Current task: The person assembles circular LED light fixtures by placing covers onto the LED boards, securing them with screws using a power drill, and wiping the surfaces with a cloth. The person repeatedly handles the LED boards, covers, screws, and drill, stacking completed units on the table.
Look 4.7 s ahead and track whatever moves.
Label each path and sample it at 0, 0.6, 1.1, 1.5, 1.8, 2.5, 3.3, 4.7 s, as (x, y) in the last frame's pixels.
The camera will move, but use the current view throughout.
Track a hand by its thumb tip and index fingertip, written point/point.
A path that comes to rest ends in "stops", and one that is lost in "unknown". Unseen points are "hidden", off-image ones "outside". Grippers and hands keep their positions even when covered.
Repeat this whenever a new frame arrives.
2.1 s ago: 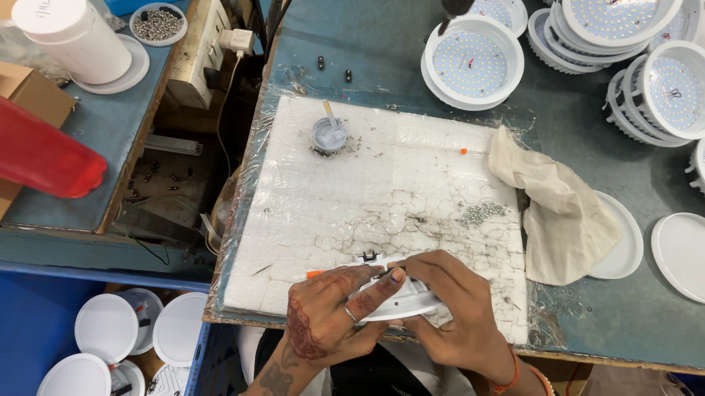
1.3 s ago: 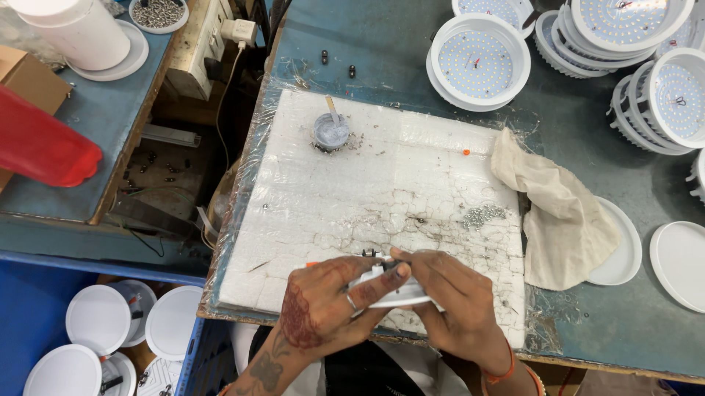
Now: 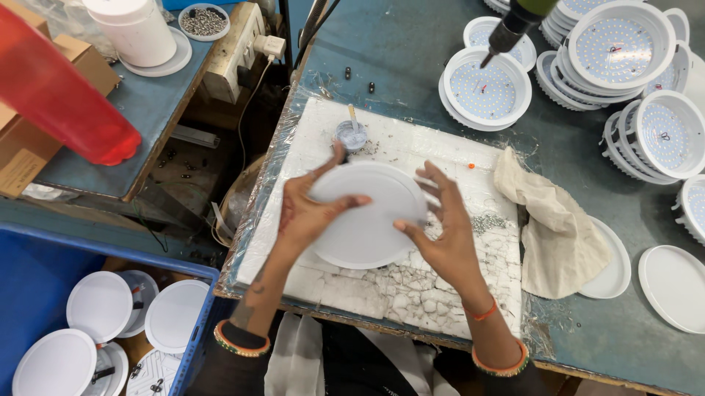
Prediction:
round white LED light housing: (367, 218) (358, 215) (375, 246) (402, 304) (402, 306) (409, 298) (389, 277) (396, 249)
round white diffuser cover: (367, 215) (356, 214) (371, 272) (432, 346) (424, 342) (417, 316) (394, 338) (522, 359)
left hand: (368, 198)/(344, 144) (352, 188)/(321, 154) (373, 274)/(342, 214) (412, 323)/(426, 315) (409, 318)/(423, 312) (390, 304)/(401, 288) (358, 333)/(358, 248) (324, 270)/(345, 258)
right hand: (394, 226)/(422, 169) (376, 249)/(394, 204) (405, 278)/(417, 226) (412, 334)/(421, 280) (404, 314)/(419, 280) (398, 300)/(439, 264) (416, 346)/(438, 327) (570, 365)/(579, 348)

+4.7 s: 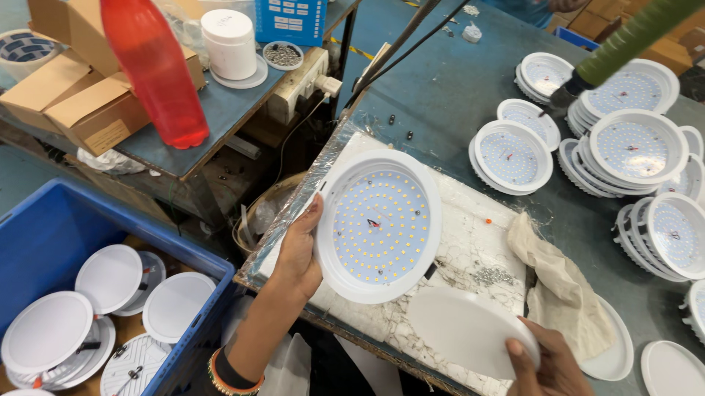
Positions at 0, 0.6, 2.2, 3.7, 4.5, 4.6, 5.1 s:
round white LED light housing: (379, 225) (387, 256) (478, 49) stops
round white diffuser cover: (471, 332) (430, 174) stops
round white LED light housing: (512, 155) (512, 155) (512, 155) (393, 175) (358, 202) (357, 202) (395, 235)
beige cloth: (562, 288) (562, 288) (562, 288) (562, 288) (520, 230) (523, 222) (434, 155)
left hand: (316, 201)/(335, 200) (357, 213)/(365, 208) unknown
right hand: (511, 337)/(522, 326) (458, 277)/(448, 262) (448, 28)/(463, 19) (442, 146)/(442, 137) (524, 202)/(530, 179) (541, 199)/(538, 173) (418, 163)/(410, 144)

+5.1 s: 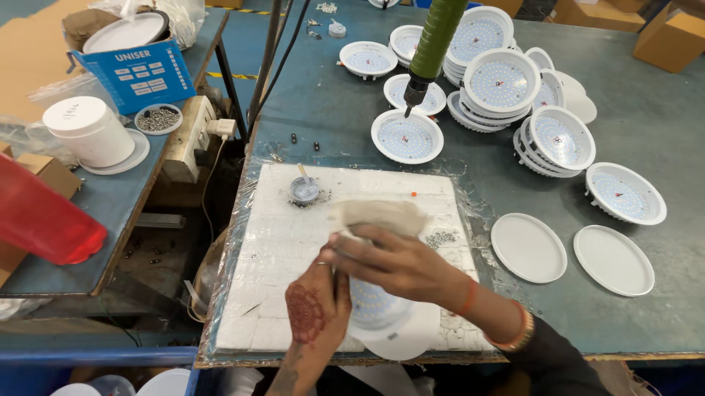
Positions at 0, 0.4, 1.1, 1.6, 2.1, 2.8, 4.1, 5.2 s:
round white diffuser cover: (403, 333) (403, 333) (403, 333) (403, 333) (403, 333) (372, 287) (358, 264) (356, 261)
round white LED light housing: (374, 297) (346, 256) (321, 246) (331, 260) (325, 254) (292, 261) (344, 250) (344, 250)
beige cloth: (380, 218) (383, 266) (378, 272) (365, 282) (531, 251) (520, 253) stops
left hand: (340, 262)/(333, 236) (317, 270)/(303, 240) (274, 261)/(268, 243) (287, 266)/(285, 245) (279, 255)/(276, 242) (248, 267)/(243, 254) (336, 294)/(328, 252) (323, 294)/(312, 272)
right hand: (366, 262)/(343, 249) (378, 234)/(395, 236) (394, 264)/(403, 253) (358, 321)/(339, 309) (530, 257)/(524, 238) (374, 351)/(372, 276) (435, 261)/(405, 261) (416, 271)/(389, 244)

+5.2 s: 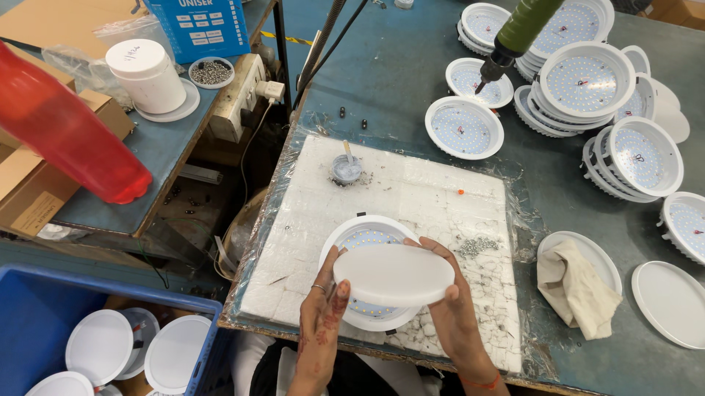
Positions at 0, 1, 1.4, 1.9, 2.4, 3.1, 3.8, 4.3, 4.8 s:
round white diffuser cover: (393, 275) (371, 271) (373, 266) (378, 268) (405, 273) (426, 299) (435, 350) (426, 333) (434, 337)
round white LED light housing: (371, 242) (371, 242) (371, 242) (376, 273) (396, 267) (413, 314) (403, 343) (399, 327) (401, 329)
left hand: (341, 290)/(331, 258) (354, 321)/(332, 240) (365, 320)/(352, 251) (359, 269)/(315, 233) (397, 296)/(370, 258) (410, 344)/(407, 281) (415, 386)/(418, 344) (390, 367)/(394, 340) (390, 364)/(402, 339)
right hand: (452, 286)/(422, 244) (411, 323)/(411, 245) (410, 321)/(408, 248) (407, 269)/(414, 232) (419, 295)/(438, 265) (440, 338)/(431, 294) (426, 335)/(424, 351) (454, 266)/(439, 271) (457, 241)/(454, 238)

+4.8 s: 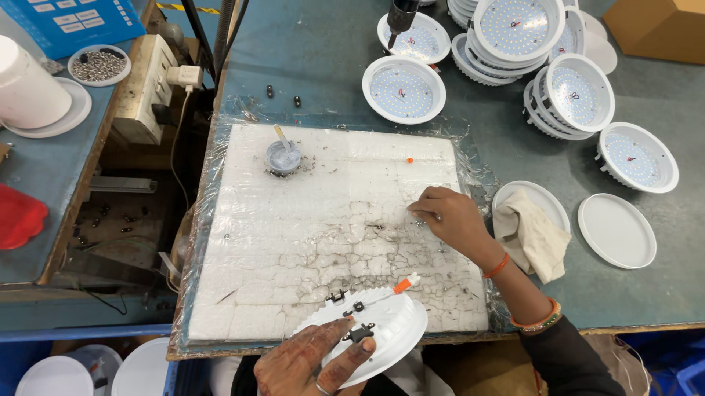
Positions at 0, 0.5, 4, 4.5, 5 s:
round white diffuser cover: (388, 359) (389, 331) hidden hidden hidden
round white LED light housing: (363, 332) (369, 314) hidden hidden hidden
green electric screwdriver: (402, 13) (402, 13) (363, 42) (392, 73) (676, 47)
left hand: (363, 361)/(370, 335) (363, 348)/(364, 321) unknown
right hand: (417, 213)/(413, 211) (412, 168)/(410, 162) outside outside/(388, 6) outside/(544, 98)

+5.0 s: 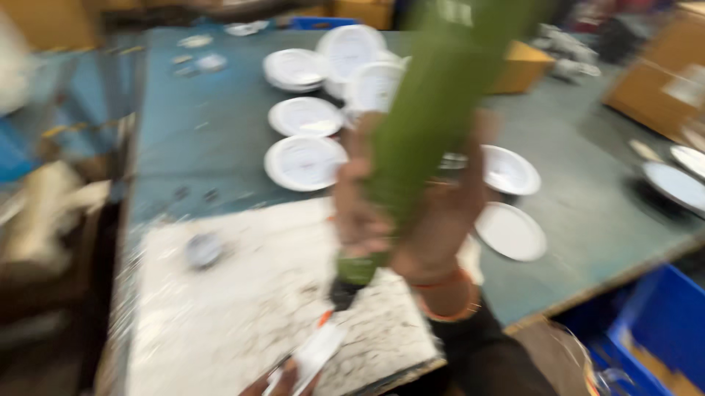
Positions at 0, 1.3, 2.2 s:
round white LED light housing: hidden (326, 356) (272, 332)
green electric screwdriver: (430, 121) (433, 266) (351, 82)
right hand: (473, 128)/(363, 170) (482, 252)/(407, 280) (350, 247)/(353, 212)

